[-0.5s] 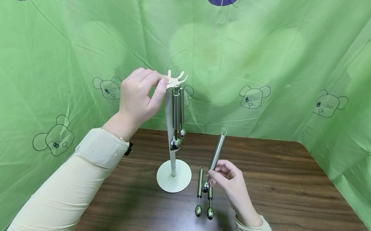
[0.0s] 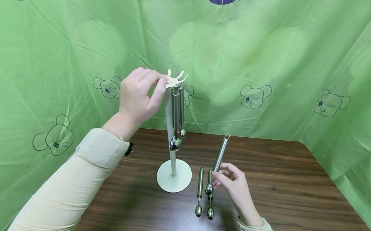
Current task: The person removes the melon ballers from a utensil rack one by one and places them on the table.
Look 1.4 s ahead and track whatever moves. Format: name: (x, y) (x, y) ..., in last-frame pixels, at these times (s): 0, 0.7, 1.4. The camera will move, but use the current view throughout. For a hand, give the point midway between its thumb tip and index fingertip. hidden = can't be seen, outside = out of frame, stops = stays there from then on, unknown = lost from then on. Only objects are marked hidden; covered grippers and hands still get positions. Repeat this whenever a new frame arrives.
small oval steel melon baller: (218, 164) (219, 165) (218, 172)

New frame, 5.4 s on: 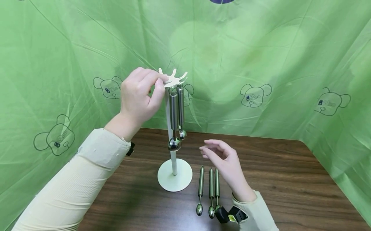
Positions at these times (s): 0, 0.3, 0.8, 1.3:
right hand: (204, 148) (194, 139) (180, 131) (172, 126)

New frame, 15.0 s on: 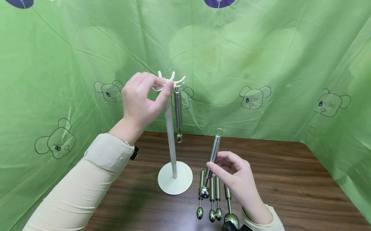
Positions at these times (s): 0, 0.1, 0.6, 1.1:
medium round steel melon baller: (212, 162) (215, 163) (229, 166) (236, 168)
right hand: (210, 163) (213, 164) (227, 166) (235, 167)

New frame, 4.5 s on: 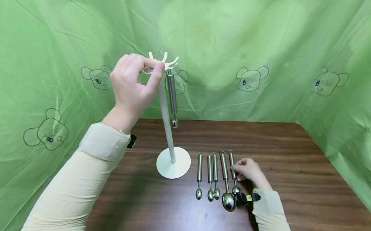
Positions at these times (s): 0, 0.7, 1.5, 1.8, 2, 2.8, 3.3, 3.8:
right hand: (233, 170) (236, 156) (223, 130) (214, 124) (206, 118) (174, 102) (168, 103) (170, 104)

